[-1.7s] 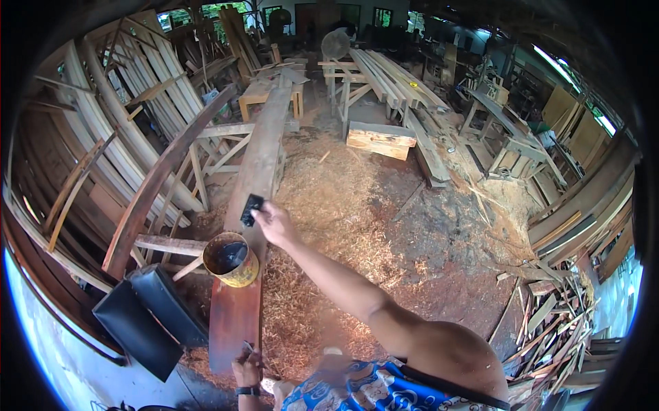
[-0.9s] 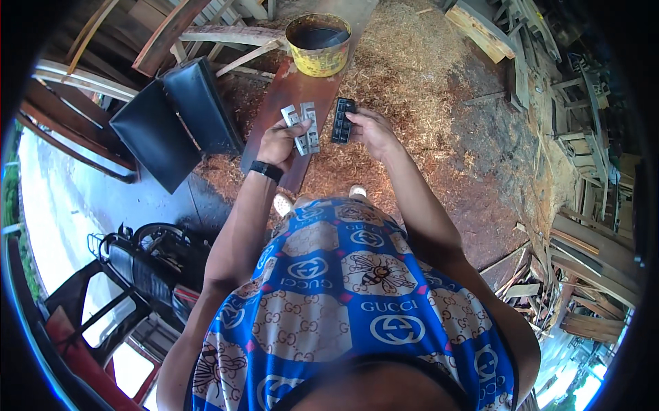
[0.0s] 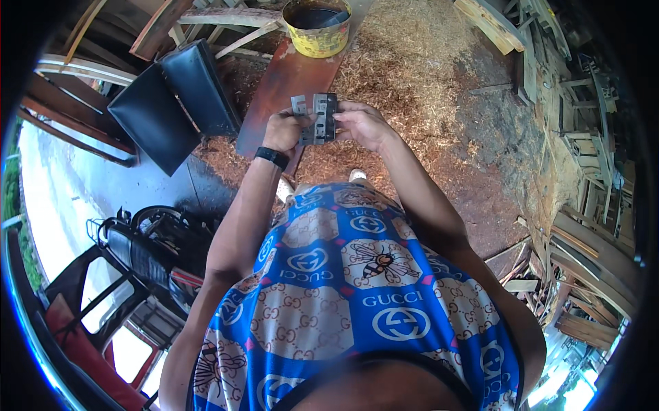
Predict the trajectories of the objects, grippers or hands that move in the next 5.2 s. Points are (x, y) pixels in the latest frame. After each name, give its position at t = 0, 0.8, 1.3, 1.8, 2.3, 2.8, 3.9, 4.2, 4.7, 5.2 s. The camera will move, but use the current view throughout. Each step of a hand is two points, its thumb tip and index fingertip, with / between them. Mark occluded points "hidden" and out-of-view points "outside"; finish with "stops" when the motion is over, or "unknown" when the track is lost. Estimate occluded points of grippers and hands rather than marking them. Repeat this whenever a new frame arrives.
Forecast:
black and grey blade sharpening holder: (327, 117) (327, 118) (328, 118) (327, 120) (324, 119) (319, 126) (321, 133) (320, 131) (311, 129) (311, 124)
slotted steel planer blade: (320, 116) (322, 118) (324, 119) (320, 120) (319, 121) (313, 128) (317, 134) (316, 132) (308, 131) hidden
slotted steel planer blade: (301, 111) (302, 113) (304, 113) (300, 118) (301, 121) (298, 122) (299, 122) (299, 120) (288, 117) (284, 117)
left hand: (312, 118)/(314, 111) (314, 119)/(313, 112) (319, 118)/(317, 112) (318, 113)/(314, 110) (311, 113)/(314, 104) (313, 120)/(313, 107) (322, 123)/(315, 113) (322, 122)/(316, 113) (306, 117)/(305, 107) (294, 117)/(296, 97)
right hand: (335, 115)/(324, 110) (332, 115)/(320, 111) (335, 117)/(322, 113) (336, 120)/(320, 110) (333, 116)/(317, 100) (325, 121)/(313, 103) (327, 113)/(329, 114) (328, 112)/(330, 111) (318, 132)/(318, 116) (317, 128)/(317, 112)

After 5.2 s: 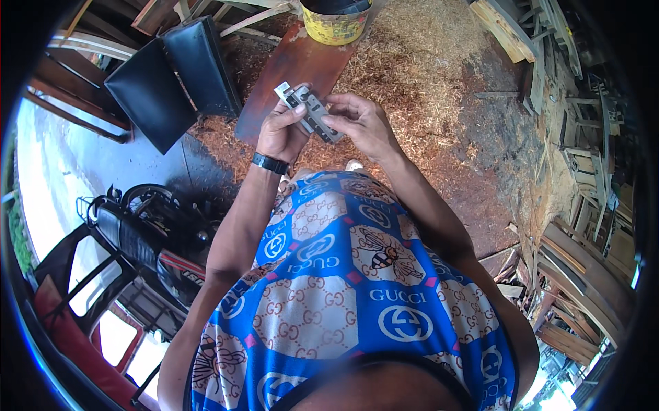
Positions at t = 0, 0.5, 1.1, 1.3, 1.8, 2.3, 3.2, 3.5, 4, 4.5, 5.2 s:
black and grey blade sharpening holder: (319, 114) (321, 105) (317, 104) (317, 105) (330, 115) (338, 109) (339, 105) (337, 105) stops
slotted steel planer blade: (291, 104) (297, 103) (289, 100) (287, 100) (300, 102) (301, 110) (304, 94) (313, 102) (317, 107) stops
left hand: (302, 105)/(306, 84) (309, 100)/(312, 91) (306, 101)/(308, 97) (309, 100)/(307, 98) (321, 102)/(318, 98) (301, 102)/(308, 97) (302, 104)/(297, 86) (312, 112)/(308, 104) (316, 114)/(314, 109) (316, 117)/(314, 114) (321, 115)/(319, 112)
right hand: (325, 119)/(326, 101) (332, 111)/(324, 95) (324, 125)/(320, 96) (324, 126)/(322, 94) (335, 116)/(332, 107) (344, 108)/(340, 104) (348, 107)/(338, 102) (347, 106)/(339, 102) (343, 110)/(337, 105) stops

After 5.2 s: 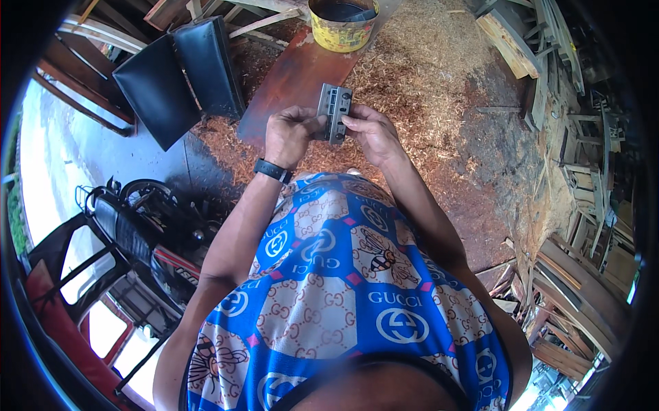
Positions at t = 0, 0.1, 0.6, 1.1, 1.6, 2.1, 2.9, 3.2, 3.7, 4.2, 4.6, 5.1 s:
black and grey blade sharpening holder: (337, 114) (336, 114) (335, 113) (334, 118) (331, 120) (326, 126) (345, 103) (332, 99) (339, 110) (340, 115) (329, 122) (316, 124)
left hand: (323, 119)/(320, 116) (322, 119)/(320, 117) (322, 114)/(322, 115) (323, 118)/(318, 124) (321, 115)/(319, 116) (324, 130)/(323, 128) (322, 108)/(320, 103) (325, 100)/(330, 100) (332, 109)/(337, 111) (327, 100)/(336, 114) (310, 94)/(322, 109) (296, 98)/(314, 114)
right hand: (344, 117)/(338, 109) (343, 117)/(338, 108) (342, 116)/(338, 108) (341, 119)/(337, 114) (340, 120)/(335, 115) (336, 130)/(336, 109) (350, 114)/(356, 100) (340, 113)/(344, 100) (344, 105)/(340, 104) (343, 110)/(343, 112) (327, 117)/(331, 120) (329, 121)/(329, 122)

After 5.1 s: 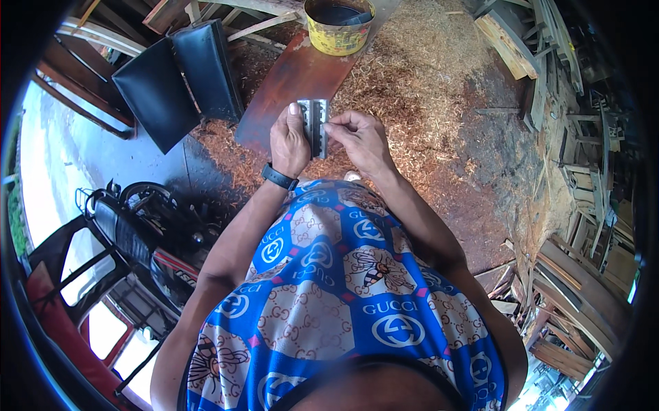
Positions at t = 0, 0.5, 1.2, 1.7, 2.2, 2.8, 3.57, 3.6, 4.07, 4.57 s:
black and grey blade sharpening holder: (313, 128) (299, 122) (304, 128) (297, 111) (296, 109) (294, 110) (309, 118) (309, 118) (316, 122) (304, 132)
left hand: (293, 103)/(310, 118) (284, 99)/(306, 107) (291, 97)/(316, 108) (284, 91)/(301, 93) (282, 87)/(303, 93) (284, 90)/(299, 94) (298, 99)/(316, 100) (299, 100)/(317, 100) (304, 100)/(327, 106) (287, 97)/(321, 104)
right hand: (326, 125)/(326, 126) (337, 115)/(336, 109) (329, 107)/(330, 98) (316, 138)/(314, 125) (321, 130)/(316, 124) (314, 137)/(314, 131) (313, 150)/(338, 78) (313, 150)/(339, 77) (319, 155)/(334, 79) (309, 163)/(316, 92)

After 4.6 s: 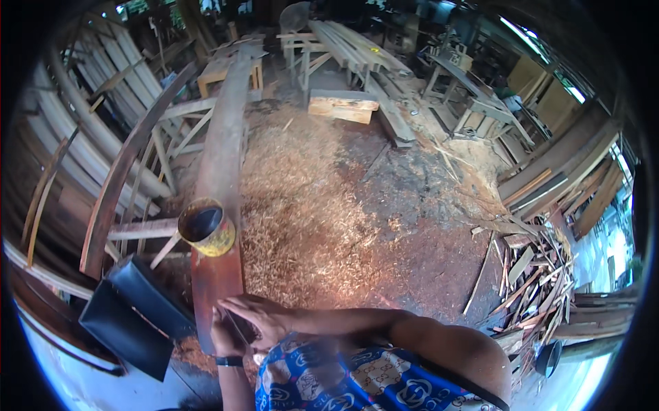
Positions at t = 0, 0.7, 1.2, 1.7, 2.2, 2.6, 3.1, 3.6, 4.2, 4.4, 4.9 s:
black and grey blade sharpening holder: (239, 324) hidden hidden (233, 315) (231, 305) (238, 294) (244, 301) (238, 289) (241, 288) (241, 288) (221, 292)
left hand: (215, 304)/(239, 296) (211, 302)/(231, 297) (211, 297)/(233, 293) (215, 295)/(235, 314) (214, 286)/(230, 307) (219, 274)/(233, 293) (230, 279)/(230, 295) (221, 273)/(238, 293) (221, 273)/(240, 290) (219, 275)/(236, 292) (202, 280)/(224, 291)
right hand: (255, 343)/(224, 297) (254, 343)/(217, 317) (252, 337)/(218, 315) (244, 317)/(243, 310) (241, 309)/(243, 304) (244, 285)/(248, 298) (246, 294)/(252, 300) (242, 292)/(249, 290) (243, 286)/(250, 286) (243, 280)/(248, 292) (237, 291)/(243, 295)

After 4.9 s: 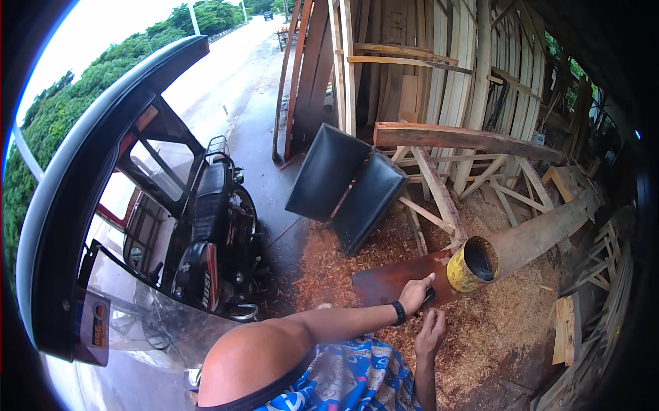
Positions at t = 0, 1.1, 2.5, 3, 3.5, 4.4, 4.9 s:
black and grey blade sharpening holder: (427, 296) (434, 308) (413, 303) (410, 304) (415, 301) (430, 304) (441, 318)
left hand: (437, 276)/(428, 297) (445, 284)/(429, 302) (423, 282)/(421, 290) (417, 278)/(418, 289) (424, 270)/(425, 286) (424, 278)/(436, 290) (433, 283)/(442, 295)
right hand: (433, 312)/(427, 316) (428, 316)/(419, 322) (415, 317)/(417, 326) (415, 315)/(415, 320) (420, 308)/(411, 319) (430, 321)/(429, 323) (439, 333)/(446, 324)

